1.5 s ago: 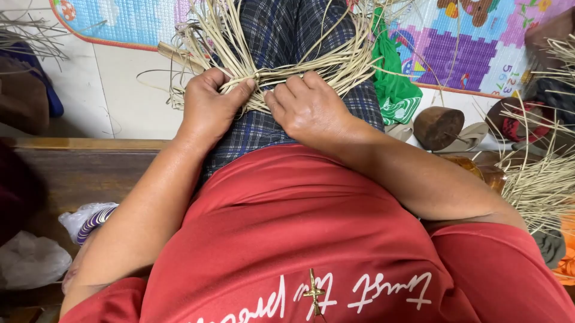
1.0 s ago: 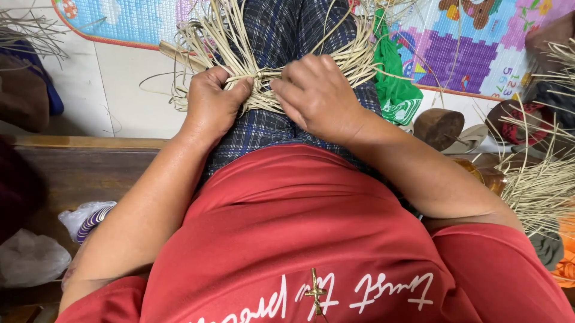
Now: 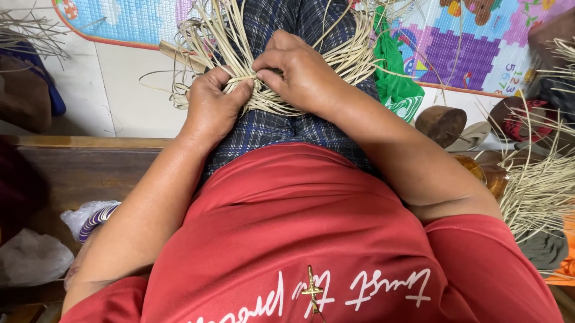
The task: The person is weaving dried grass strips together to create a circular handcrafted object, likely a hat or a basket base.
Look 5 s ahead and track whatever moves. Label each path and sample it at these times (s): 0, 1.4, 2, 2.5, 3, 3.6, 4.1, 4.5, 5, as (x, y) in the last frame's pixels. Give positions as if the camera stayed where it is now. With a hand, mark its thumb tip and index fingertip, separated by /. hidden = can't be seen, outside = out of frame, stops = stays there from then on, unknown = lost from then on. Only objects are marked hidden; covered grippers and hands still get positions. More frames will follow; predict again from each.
woven dried grass piece: (255, 81) (243, 84) (241, 86) (237, 85) (237, 84) (239, 85) (245, 83) stops
left hand: (248, 87)/(247, 81) (227, 81)/(229, 83) (226, 82)/(231, 85) (223, 82)/(227, 85) (218, 78)/(217, 82) (229, 84)/(229, 87) (233, 85)/(237, 80) (233, 82)/(235, 83) (234, 85)/(235, 86)
right hand: (263, 75)/(258, 69) (258, 80)/(256, 80) (256, 81)/(252, 79) (250, 81)/(251, 78) (250, 81)/(251, 81) (247, 82)/(252, 83) (260, 65)/(263, 66) (266, 99)/(256, 92) (255, 75)/(247, 71)

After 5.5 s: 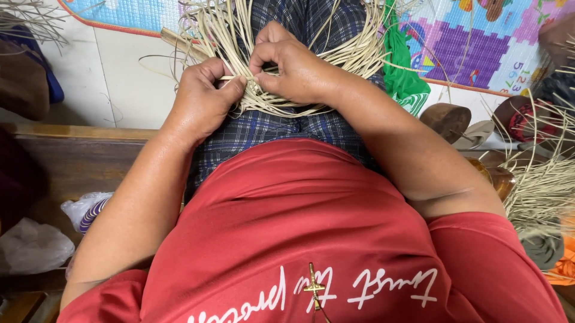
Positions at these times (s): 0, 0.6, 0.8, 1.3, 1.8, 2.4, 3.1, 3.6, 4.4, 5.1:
left hand: (241, 84)/(242, 83) (242, 83)/(245, 76) (244, 83)/(245, 77) (244, 84)/(248, 79) (247, 85)/(249, 78) (246, 84)/(247, 83) (250, 84)/(249, 82) (250, 78)/(245, 86) (253, 81)/(251, 73) (252, 77)/(250, 81)
right hand: (261, 78)/(259, 77) (268, 49)/(261, 51) (257, 63)/(253, 66) (252, 67)/(251, 67) (252, 67)/(247, 62) (273, 92)/(277, 89) (277, 112)/(277, 107) (287, 77)/(279, 77) (273, 90)/(270, 96) (262, 55)/(265, 56)

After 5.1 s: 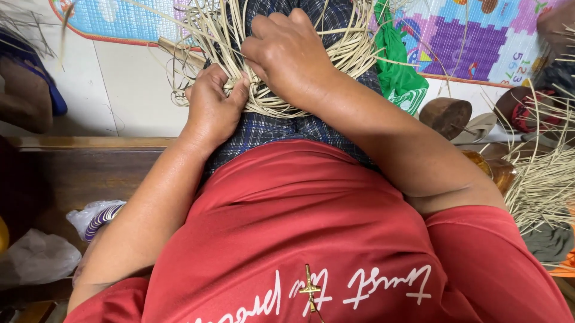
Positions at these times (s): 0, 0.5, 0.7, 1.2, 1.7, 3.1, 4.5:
right hand: (253, 59)/(256, 60) (270, 80)/(279, 80) (280, 106)/(283, 105) (272, 86)/(277, 84) (259, 63)/(260, 65) (271, 97)/(268, 96) (338, 61)/(330, 56)

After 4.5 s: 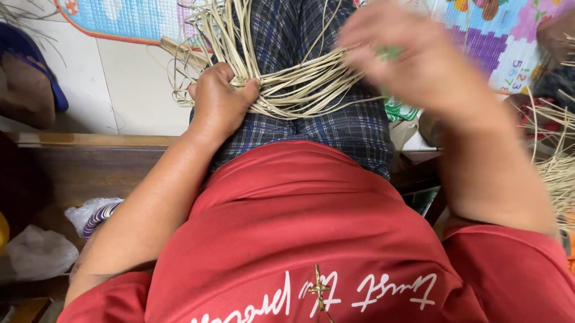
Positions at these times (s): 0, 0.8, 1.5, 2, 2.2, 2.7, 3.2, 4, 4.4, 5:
woven dried grass piece: (262, 83) (268, 80) (270, 85) (258, 87) (257, 86) (257, 84) (256, 90) (255, 98) (253, 94) (255, 91)
left hand: (254, 84)/(250, 88) (257, 85)/(253, 78) (264, 88)/(263, 83) (235, 88)/(229, 85) (233, 82)/(225, 84) (239, 80)/(235, 82) (242, 89)/(235, 103) (245, 97)/(240, 109) (237, 87)/(234, 93) (247, 88)/(247, 99)
right hand: (350, 58)/(342, 53) (285, 79)/(281, 67) (273, 95)/(269, 77) (272, 87)/(270, 79) (273, 88)/(271, 77) (267, 88)/(272, 81) (267, 89)/(272, 83) (262, 99)/(279, 99) (261, 94)/(280, 96) (260, 92)/(279, 94)

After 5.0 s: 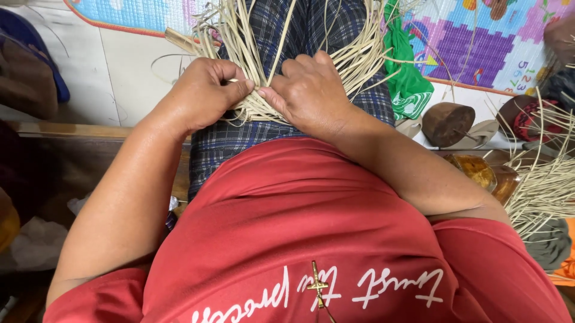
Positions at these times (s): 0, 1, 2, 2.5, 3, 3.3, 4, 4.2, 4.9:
woven dried grass piece: (256, 90) (263, 73) (256, 77) (256, 77) (257, 79) (258, 75) (251, 79) (255, 78) (256, 77)
left hand: (248, 87)/(247, 98) (254, 79)/(257, 84) (243, 74)/(246, 79) (243, 76)/(245, 78) (248, 84)/(248, 81) (246, 83)/(246, 81) (245, 82)/(246, 79) stops
right hand: (260, 90)/(281, 93) (275, 67)/(272, 62) (267, 73)/(268, 70) (263, 76)/(268, 74) (263, 76)/(267, 76) (270, 62)/(259, 58) (248, 73)/(245, 68) (268, 91)/(270, 89) (267, 96)/(267, 96)

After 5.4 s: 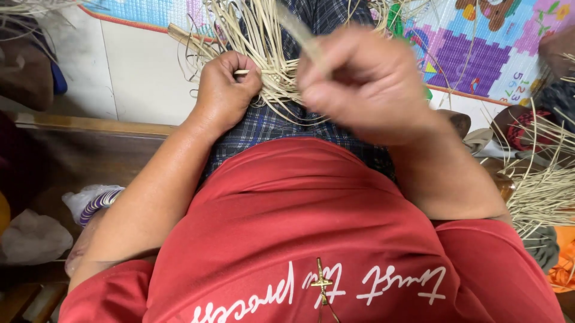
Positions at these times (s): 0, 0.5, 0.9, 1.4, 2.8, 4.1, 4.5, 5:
right hand: (307, 101)/(314, 85) (290, 86)/(283, 82) (286, 86)/(281, 83) (282, 88)/(289, 84) (282, 86)/(282, 90) (268, 67)/(269, 62) outside (272, 59)/(275, 61)

